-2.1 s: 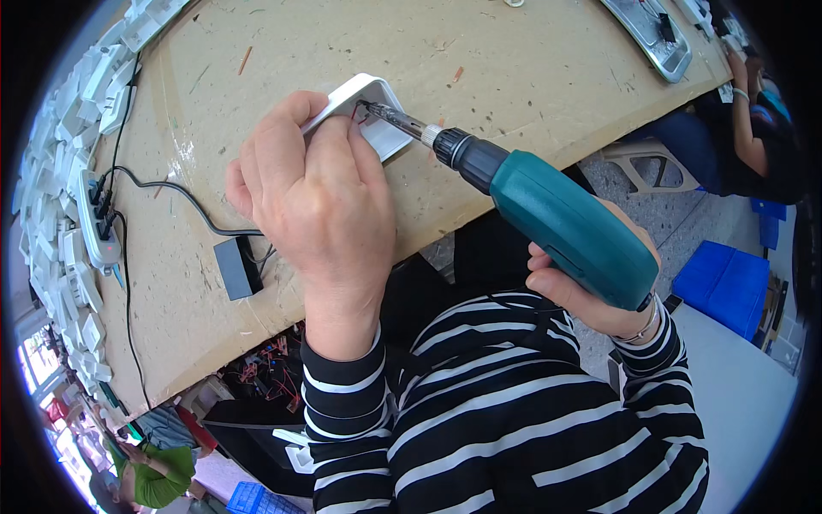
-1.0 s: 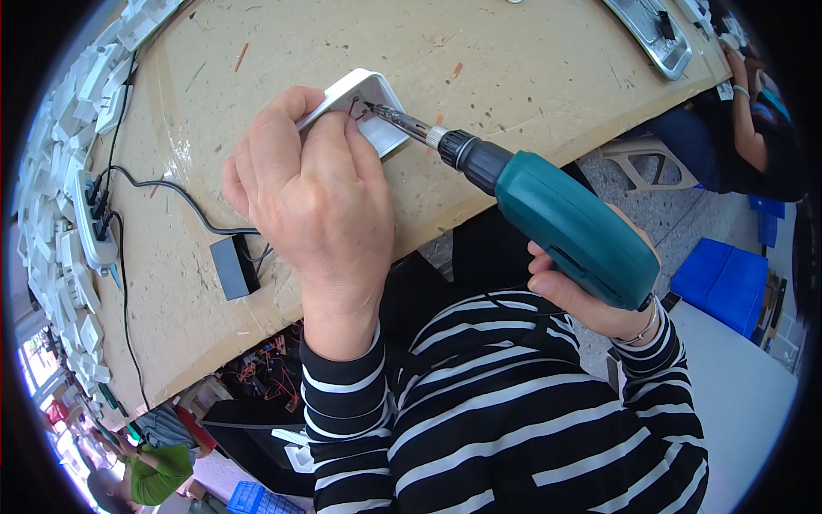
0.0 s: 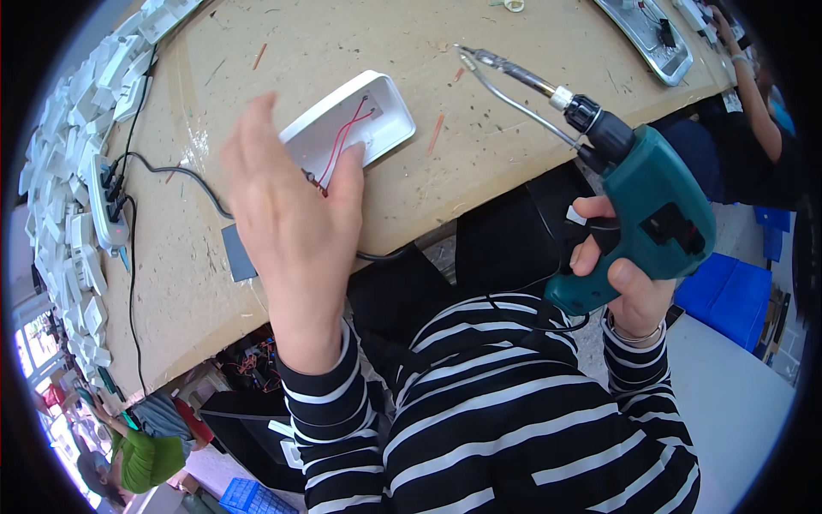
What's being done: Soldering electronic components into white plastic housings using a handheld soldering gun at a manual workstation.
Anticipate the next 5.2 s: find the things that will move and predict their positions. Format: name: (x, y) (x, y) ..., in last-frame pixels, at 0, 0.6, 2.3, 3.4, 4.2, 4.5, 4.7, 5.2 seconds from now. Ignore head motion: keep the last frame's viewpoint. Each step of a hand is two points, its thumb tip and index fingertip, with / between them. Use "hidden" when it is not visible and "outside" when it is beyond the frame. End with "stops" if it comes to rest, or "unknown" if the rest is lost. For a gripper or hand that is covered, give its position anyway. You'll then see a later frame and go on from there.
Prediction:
teal soldering gun: (649, 212) (681, 189) (717, 217) (572, 27) (590, 117) (587, 115) (585, 114) (588, 138)
white housing with red wires: (347, 128) (196, 442) hidden hidden hidden hidden hidden hidden
white housing with wired circuit board: hidden hidden hidden (459, 75) (447, 109) (437, 125) (436, 113) (457, 74)
left hand: (324, 139)/(290, 112) (204, 450)/(184, 422) unknown
right hand: (615, 263)/(617, 170) (652, 238)/(633, 155) (704, 228)/(703, 193) (575, 42)/(514, 20) (589, 145)/(530, 77) unknown

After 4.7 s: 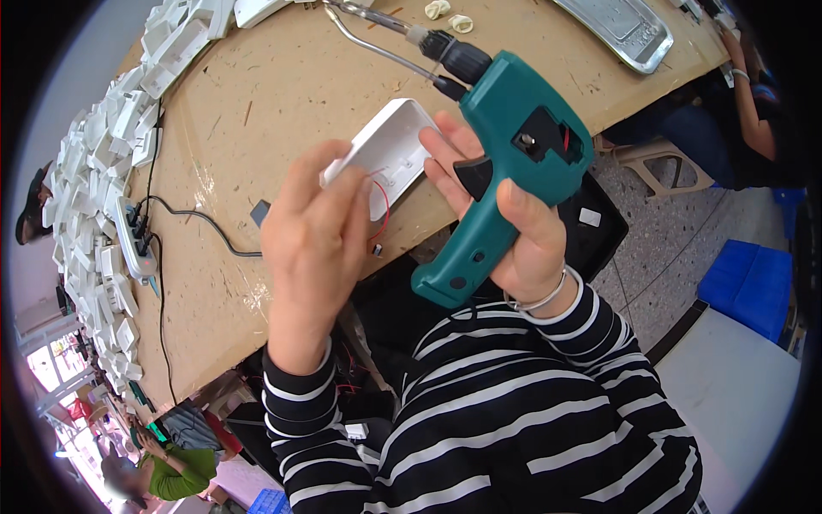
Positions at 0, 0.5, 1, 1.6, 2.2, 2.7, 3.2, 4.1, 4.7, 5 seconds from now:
teal soldering gun: (524, 131) (530, 155) (542, 123) (516, 111) (487, 13) (477, 107) (482, 98) (592, 231) (565, 208) (562, 205)
white housing with wired circuit board: (383, 157) (398, 117) (396, 133) (319, 120) (325, 129) (332, 132) (348, 124) (359, 116) stops
left hand: (354, 189)/(355, 171) (333, 129)/(339, 128) (385, 104)/(380, 107) (310, 133)/(312, 132) (340, 166)/(343, 157) (330, 158)/(328, 147) (342, 139)/(342, 132) (345, 131)/(345, 128) (348, 124)/(344, 117) (348, 125)/(345, 118)
right hand: (514, 176)/(472, 105) (524, 207)/(476, 129) (539, 150)/(484, 102) (519, 135)/(454, 100) (479, 26)/(427, 12) (456, 163)/(426, 105) (466, 135)/(438, 91) (546, 287)/(551, 206) (524, 263)/(531, 183) (520, 260)/(529, 179)

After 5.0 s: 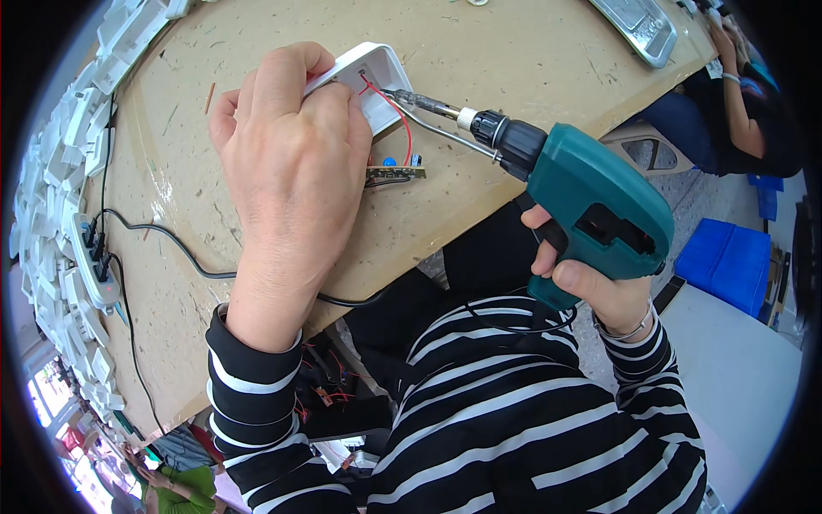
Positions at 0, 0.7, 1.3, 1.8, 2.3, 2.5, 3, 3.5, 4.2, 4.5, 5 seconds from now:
teal soldering gun: (597, 206) (590, 194) (585, 192) (583, 195) (587, 206) (588, 205) (585, 204) (648, 235) (680, 221) (686, 219) (672, 193)
white housing with wired circuit board: (360, 90) (360, 88) (362, 88) (361, 88) (360, 88) (360, 88) (361, 87) (364, 88) (357, 103) (332, 95) (237, 480)
left hand: (344, 103)/(338, 94) (349, 105)/(337, 112) (347, 107)/(338, 112) (346, 102)/(338, 96) (349, 108)/(337, 114) (349, 107)/(337, 113) (349, 105)/(337, 111) (350, 107)/(338, 113) (345, 116)/(305, 62) (329, 126)/(296, 87) (250, 489)/(229, 451)
right hand: (554, 266)/(556, 173) (544, 258)/(544, 165) (540, 261)/(547, 169) (536, 258)/(544, 191) (537, 279)/(545, 188) (538, 281)/(545, 186) (532, 284)/(544, 184) (585, 299)/(598, 181) (635, 268)/(643, 174) (645, 263)/(648, 173) (636, 230)/(644, 154)

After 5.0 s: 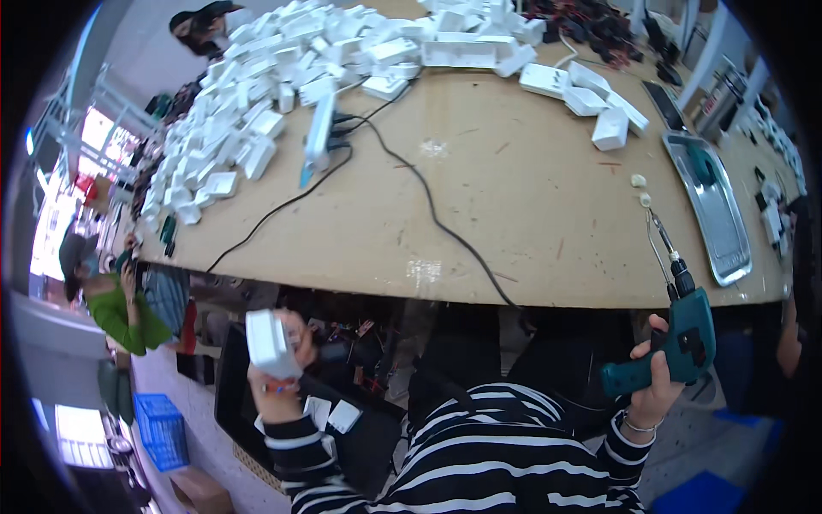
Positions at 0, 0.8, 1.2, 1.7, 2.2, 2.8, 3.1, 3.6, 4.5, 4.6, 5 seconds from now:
teal soldering gun: (687, 337) (684, 295) (674, 290) (658, 289) (663, 282) (675, 255) (685, 264) (679, 247) (709, 271) (711, 269) (694, 277)
bunch of white plastic housings: hidden hidden hidden hidden (312, 76) (343, 79) (361, 70) (482, 66) (507, 65) (507, 65) hidden
bunch of white plastic housings: hidden hidden hidden hidden hidden hidden hidden (231, 127) (265, 136) (293, 117) (385, 71)
left hand: (274, 357)/(289, 323) (381, 358)/(365, 302) (353, 348)/(353, 315) (353, 333)/(342, 291) (350, 341)/(346, 303) (304, 69)/(296, 85) (341, 49)/(340, 62) (475, 31)/(450, 9) (224, 126)/(224, 123) (249, 98)/(243, 98) (363, 30)/(373, 32)
right hand: (659, 349)/(680, 313) (657, 327)/(664, 280) (648, 321)/(655, 277) (634, 320)/(645, 275) (642, 314)/(641, 265) (669, 278)/(654, 247) (675, 288)/(662, 258) (671, 278)/(658, 242) (699, 298)/(697, 270) (698, 297)/(697, 269) (684, 301)/(683, 270)

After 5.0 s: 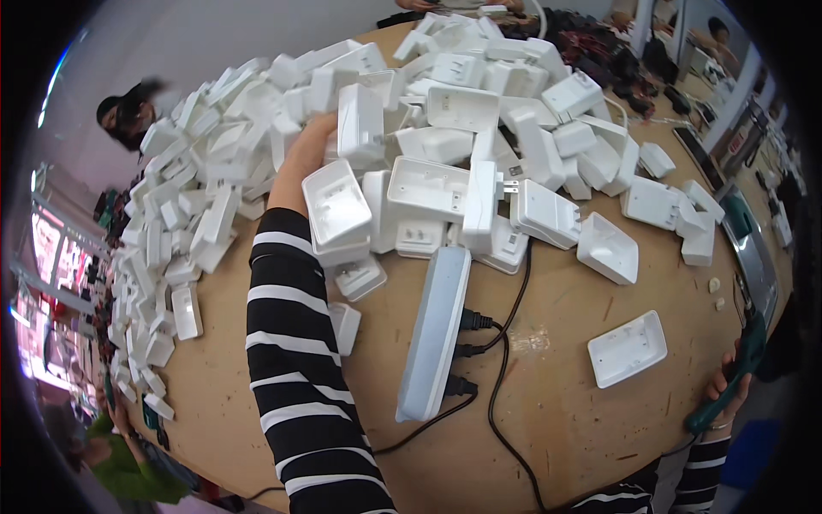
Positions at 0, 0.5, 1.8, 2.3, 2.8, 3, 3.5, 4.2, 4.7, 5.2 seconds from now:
teal soldering gun: (749, 347) (743, 350) (739, 349) (728, 351) (745, 359) (741, 351) (744, 338) (744, 335) (743, 338) (738, 338)
white power strip: (434, 332) (434, 332) (281, 310) (248, 303) (264, 299) (271, 298) (289, 295) stops
bunch of white plastic housings: (398, 173) (523, 143) (555, 155) hidden hidden hidden hidden hidden hidden hidden
bunch of white plastic housings: hidden hidden (322, 184) (322, 184) (421, 132) (468, 161) (527, 223) hidden hidden hidden
white plastic housing: hidden hidden hidden hidden hidden hidden hidden hidden (247, 251) (503, 216)
left hand: (351, 106)/(363, 106) (550, 92)/(525, 46) (278, 247)/(261, 229) (239, 239)/(249, 235) (441, 104)/(406, 77) (531, 111)/(478, 75) (241, 332)/(209, 296) (283, 217)/(225, 177) (288, 275)/(256, 242) (260, 265)/(237, 219)
right hand: (743, 373)/(738, 338) (737, 377)/(729, 336) (735, 382)/(720, 338) (732, 380)/(704, 359) (740, 395)/(719, 363) (739, 385)/(723, 345) (740, 374)/(726, 334) (739, 369)/(727, 328) (738, 372)/(726, 332) (735, 370)/(720, 334)

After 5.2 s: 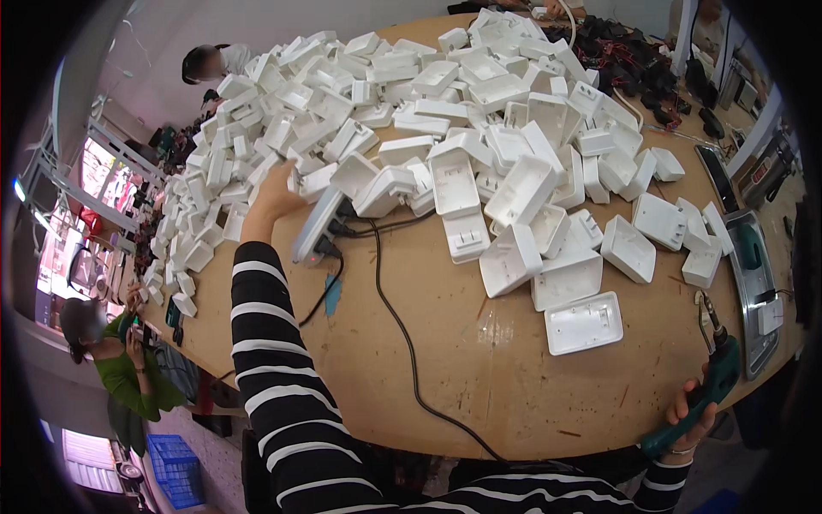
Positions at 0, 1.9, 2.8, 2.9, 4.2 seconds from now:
white plastic housing: hidden (336, 127) (504, 121) (537, 133) hidden
left hand: (306, 197)/(295, 159) (353, 163)/(322, 120) (408, 86)/(401, 80) (400, 82)/(393, 73) (318, 107)/(314, 110)

